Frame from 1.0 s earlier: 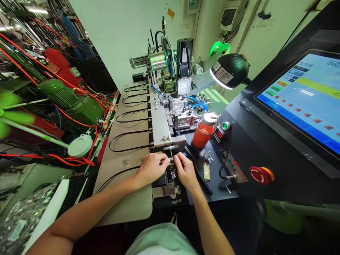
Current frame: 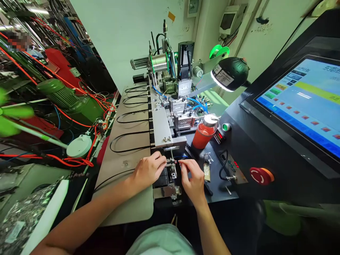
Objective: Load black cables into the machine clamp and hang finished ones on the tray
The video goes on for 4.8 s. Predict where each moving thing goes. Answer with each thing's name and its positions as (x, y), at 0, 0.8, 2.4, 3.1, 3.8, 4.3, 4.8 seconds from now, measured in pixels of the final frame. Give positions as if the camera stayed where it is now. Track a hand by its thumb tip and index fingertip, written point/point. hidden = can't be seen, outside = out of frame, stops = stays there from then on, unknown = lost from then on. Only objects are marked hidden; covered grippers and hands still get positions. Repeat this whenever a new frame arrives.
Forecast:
black cable: (110, 178) (110, 178) (119, 124) (102, 166) (106, 169) (105, 168) (102, 166)
left hand: (164, 163)/(164, 165) (164, 163)/(163, 165) (153, 148)/(157, 150) (174, 174)/(173, 178) (168, 160)/(168, 167) (168, 160)/(169, 167) (167, 164)/(173, 163)
right hand: (183, 164)/(177, 163) (186, 165)/(179, 165) (190, 173)/(186, 180) (179, 175)/(181, 184) (186, 165)/(185, 172) (181, 160)/(180, 169) (176, 158)/(178, 167)

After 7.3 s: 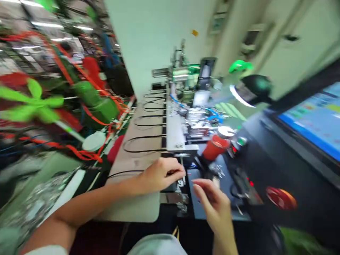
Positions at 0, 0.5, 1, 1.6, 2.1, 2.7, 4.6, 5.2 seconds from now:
black cable: (118, 174) (127, 167) (126, 185) (124, 176) (125, 175) (126, 170) hidden (125, 153)
left hand: (184, 173)/(184, 177) (186, 180)/(185, 184) (189, 174)/(187, 180) (180, 167)/(179, 173) (181, 167)/(179, 172) (178, 169)/(184, 170) unknown
right hand: (196, 189)/(194, 187) (190, 181)/(190, 191) (194, 176)/(191, 179) (200, 174)/(197, 180) (188, 165)/(189, 175) (193, 166)/(191, 175) (205, 187)/(198, 190) (191, 182)/(190, 191)

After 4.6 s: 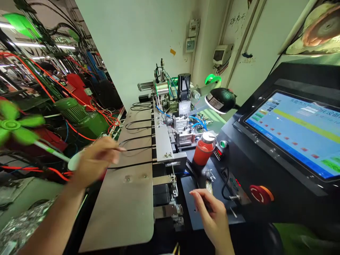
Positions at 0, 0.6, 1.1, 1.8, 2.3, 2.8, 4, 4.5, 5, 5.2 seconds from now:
black cable: hidden (111, 172) (117, 185) (111, 182) (108, 179) (107, 178) (115, 160) stops
black cable: hidden hidden hidden hidden hidden hidden hidden hidden (60, 199) (110, 188)
right hand: (195, 195)/(189, 199) (182, 192)/(182, 201) (185, 188)/(182, 196) (188, 180)/(185, 189) (178, 173)/(180, 184) (178, 173)/(180, 183) unknown

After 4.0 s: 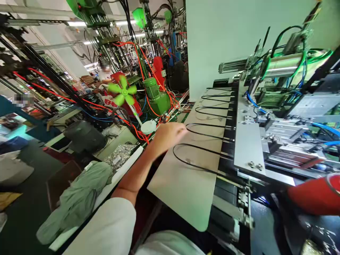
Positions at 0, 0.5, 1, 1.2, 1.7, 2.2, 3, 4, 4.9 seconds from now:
black cable: hidden hidden (146, 145) (184, 159) (186, 163) (182, 170) (177, 163) (177, 159) (174, 156)
left hand: (184, 134)/(182, 137) (147, 150)/(144, 148) (169, 124)/(170, 125) (246, 179)/(239, 182) (261, 212)/(251, 215) (257, 197)/(250, 205) (246, 188)/(239, 195) (237, 187)/(236, 186) (225, 170)/(219, 173)

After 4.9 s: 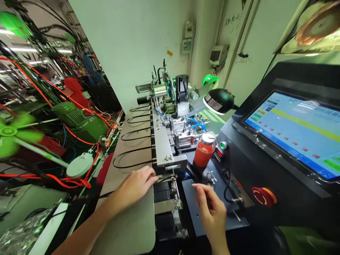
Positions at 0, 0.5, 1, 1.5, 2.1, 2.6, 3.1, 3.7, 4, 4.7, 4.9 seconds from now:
black cable: (102, 196) (106, 192) (110, 189) (115, 185) (116, 187) (118, 189) (119, 190) (117, 190) stops
right hand: (199, 189)/(193, 188) (198, 185)/(191, 187) (198, 189)/(192, 192) (186, 190)/(182, 192) (184, 194)/(183, 194) (186, 196)/(185, 201) (186, 196)/(187, 197) (188, 201)/(185, 203) (185, 196)/(184, 194) (187, 193)/(182, 196) (185, 195)/(181, 192)

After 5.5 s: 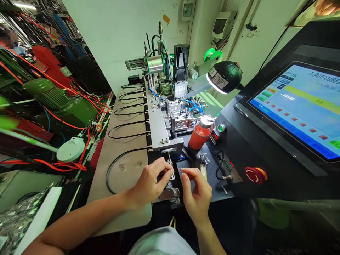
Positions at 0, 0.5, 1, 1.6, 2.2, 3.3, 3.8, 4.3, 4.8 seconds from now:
left hand: (172, 171)/(172, 176) (173, 171)/(173, 178) (173, 171)/(173, 176) (173, 171)/(173, 177) (174, 172)/(172, 179) (167, 162)/(166, 171) stops
right hand: (184, 174)/(180, 173) (182, 171)/(181, 183) (182, 175)/(178, 177) (182, 175)/(179, 176) (181, 173)/(178, 176) (195, 167)/(189, 168) (192, 167)/(188, 169) (192, 166)/(188, 169) (186, 165)/(182, 168)

